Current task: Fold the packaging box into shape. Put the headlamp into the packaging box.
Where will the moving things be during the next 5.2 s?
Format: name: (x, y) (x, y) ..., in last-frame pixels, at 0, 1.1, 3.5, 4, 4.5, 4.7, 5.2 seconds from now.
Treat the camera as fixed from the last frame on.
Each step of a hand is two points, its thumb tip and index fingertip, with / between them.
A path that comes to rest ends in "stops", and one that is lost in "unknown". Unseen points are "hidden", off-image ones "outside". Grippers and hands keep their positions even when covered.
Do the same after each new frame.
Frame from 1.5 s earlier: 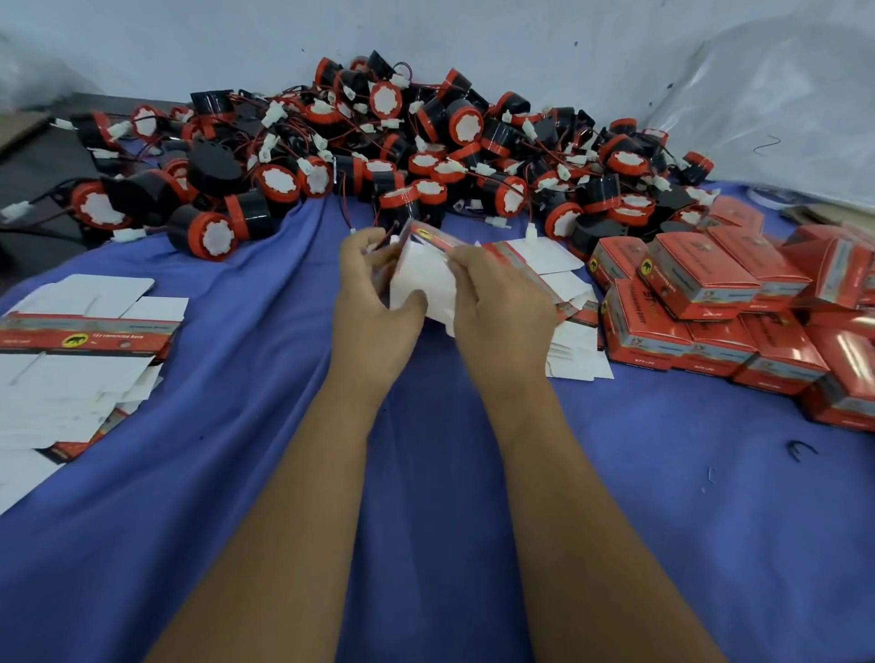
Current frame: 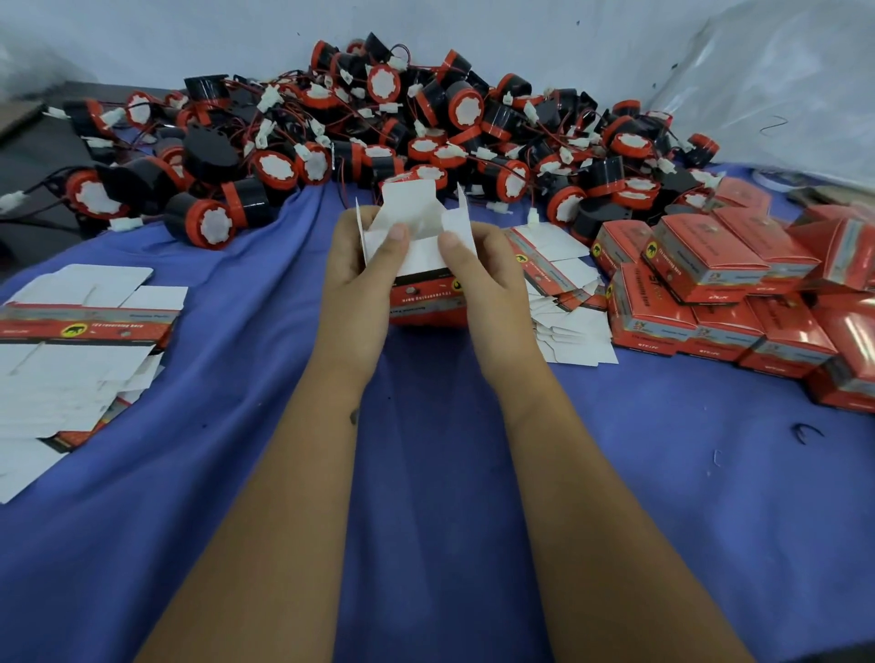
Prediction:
red and white packaging box: (421, 267) (436, 282) (329, 223) (368, 229) (407, 234) (395, 234) (398, 252)
black and red headlamp with wire: (398, 183) (398, 183) (408, 228) (432, 250) (452, 267) (443, 263) (448, 238)
left hand: (402, 233)/(400, 221) (401, 248)/(421, 229) (289, 234)/(266, 242) unknown
right hand: (443, 241)/(441, 235) (451, 263)/(447, 229) (519, 245)/(534, 271) unknown

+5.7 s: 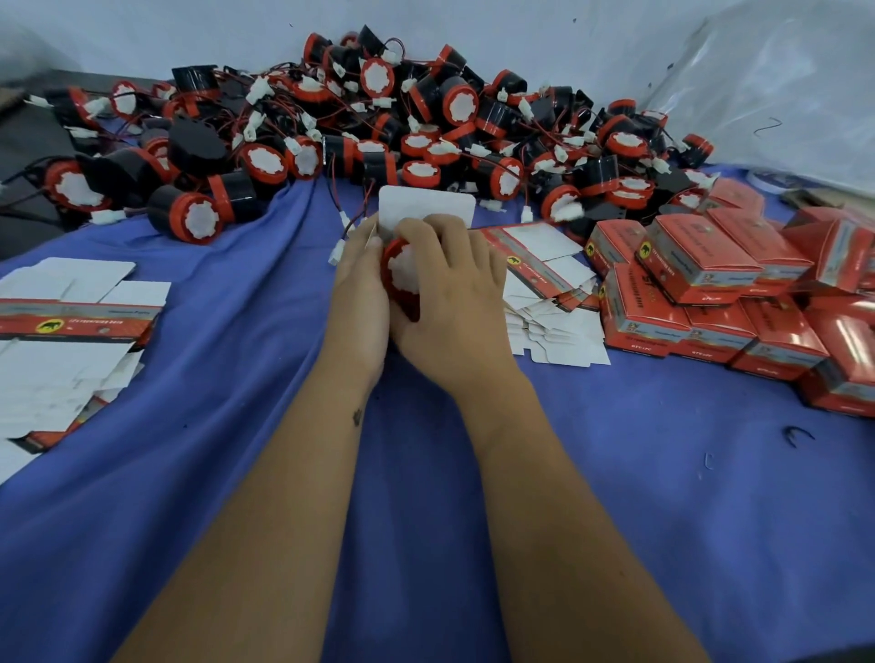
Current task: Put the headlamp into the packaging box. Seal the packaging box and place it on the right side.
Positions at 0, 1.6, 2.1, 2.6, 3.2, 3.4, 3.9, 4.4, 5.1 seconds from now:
red and white packaging box: (421, 253) (425, 278) (433, 288) (430, 282) (424, 281) stops
left hand: (378, 234)/(395, 222) (410, 268)/(401, 221) (413, 277)/(417, 225) (418, 275)/(405, 220) (416, 269)/(409, 216) (418, 267)/(415, 225) (390, 238)/(429, 229) (395, 260)/(391, 236) (404, 284)/(413, 249)
right hand: (389, 296)/(400, 231) (496, 225)/(517, 212) (509, 216)/(495, 219) (437, 211)/(416, 246) (450, 265)/(450, 225) (449, 269)/(448, 263) (451, 255)/(430, 243) (464, 273)/(439, 234) (442, 295)/(431, 257)

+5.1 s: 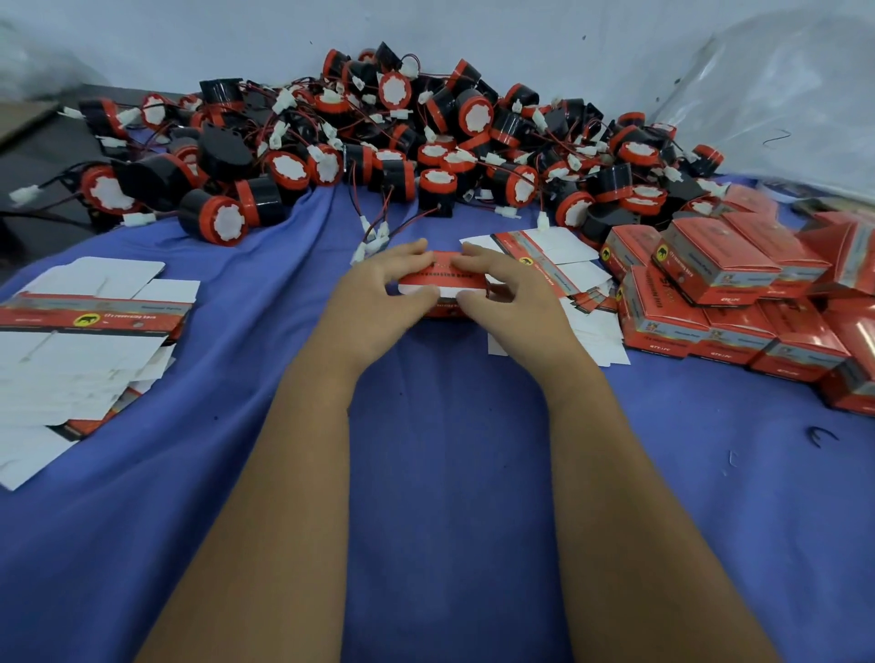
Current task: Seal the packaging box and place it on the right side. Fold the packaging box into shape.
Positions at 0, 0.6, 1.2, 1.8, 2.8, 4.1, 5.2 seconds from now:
red and white packaging box: (442, 282) (436, 286) (437, 278) (504, 224) (580, 248) stops
red and white packaging box: (541, 261) (541, 261) (541, 261) hidden (444, 251) (426, 250) (453, 263)
left hand: (427, 283)/(435, 251) (431, 271)/(435, 239) (425, 289)/(436, 261) (435, 272)/(443, 221) (410, 218)/(388, 171) (376, 212)/(392, 201) (420, 242)/(433, 202)
right hand: (463, 295)/(452, 258) (457, 277)/(452, 250) (467, 285)/(456, 284) (498, 249)/(535, 228) (457, 257)/(446, 256) (422, 271)/(431, 218) (512, 211)/(464, 204)

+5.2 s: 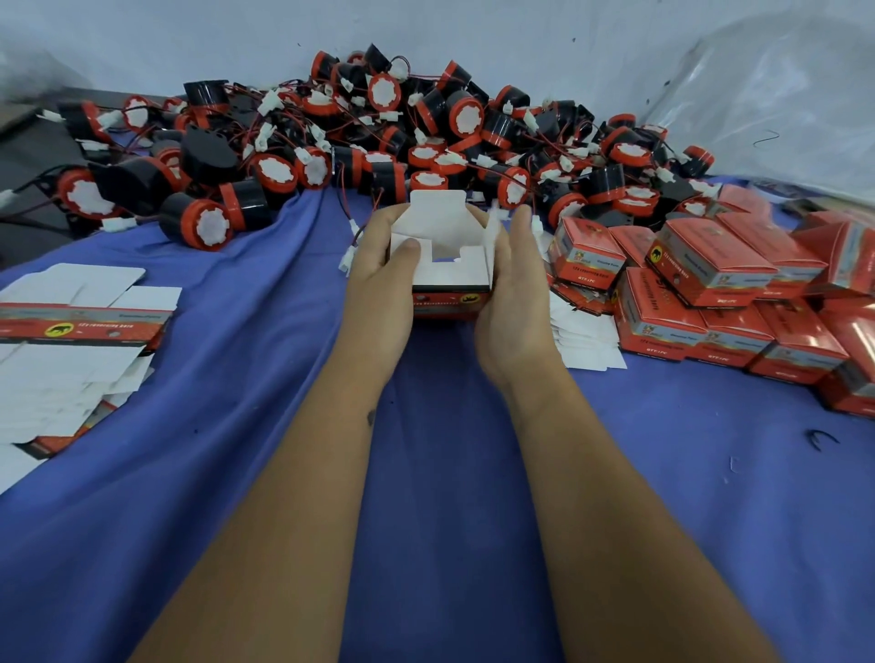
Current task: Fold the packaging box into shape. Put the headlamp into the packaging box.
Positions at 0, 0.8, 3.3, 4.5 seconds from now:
red and white packaging box: (443, 267) (437, 274) (281, 212) (413, 249)
black and red headlamp with wire: (428, 183) (428, 183) (424, 211) (487, 211)
left hand: (409, 245)/(422, 204) (418, 260)/(422, 221) (307, 225)/(287, 249) (447, 263)/(385, 239)
right hand: (504, 212)/(454, 206) (436, 262)/(444, 226) (387, 258)/(395, 268) (470, 233)/(503, 190)

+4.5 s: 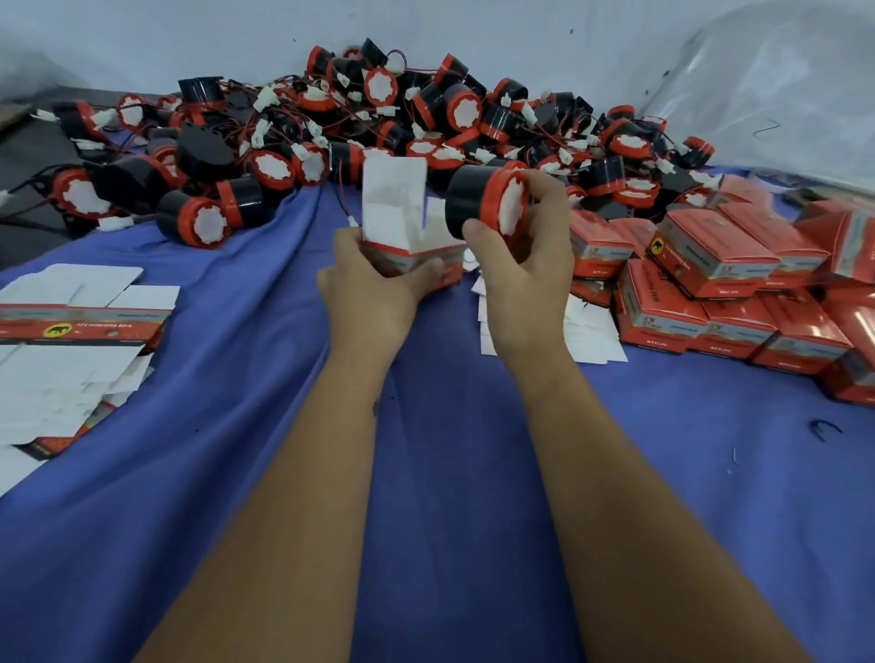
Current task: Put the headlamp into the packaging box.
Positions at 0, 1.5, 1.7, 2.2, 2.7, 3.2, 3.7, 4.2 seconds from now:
red and white packaging box: (413, 243) (417, 258) (428, 265) (412, 257) (432, 265) (433, 268) (440, 275) (436, 277)
black and red headlamp with wire: (487, 204) (411, 258) (410, 250) (394, 258) (413, 264) (417, 266) (421, 272) (413, 269)
left hand: (447, 257)/(384, 235) (445, 265)/(403, 221) (431, 237)/(415, 218) (393, 256)/(362, 212) (419, 261)/(390, 211) (423, 263)/(393, 215) (427, 274)/(433, 231) (420, 252)/(426, 229)
right hand: (470, 227)/(503, 182) (447, 255)/(426, 261) (477, 254)/(438, 219) (456, 257)/(470, 302) (464, 234)/(459, 264) (457, 228)/(462, 227) (449, 246)/(452, 250) (456, 249)/(455, 250)

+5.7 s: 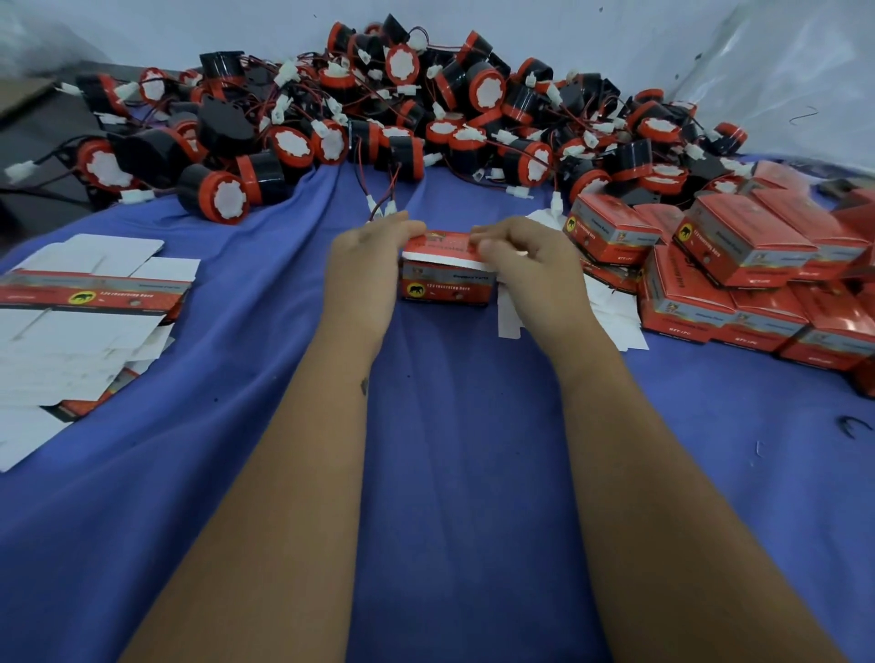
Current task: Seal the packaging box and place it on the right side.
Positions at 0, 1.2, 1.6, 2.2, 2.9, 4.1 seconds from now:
red and white packaging box: (447, 268) (452, 260) (451, 257) (462, 252) (462, 254) (651, 217)
left hand: (415, 232)/(426, 220) (420, 246)/(433, 220) (413, 246)/(432, 213) (443, 270)/(437, 242) (448, 252)/(460, 246) (448, 272)/(474, 269)
right hand: (488, 246)/(470, 245) (475, 240)/(477, 214) (485, 256)/(475, 237) (494, 245)/(496, 242) (493, 276)/(484, 261) (615, 239)/(634, 232)

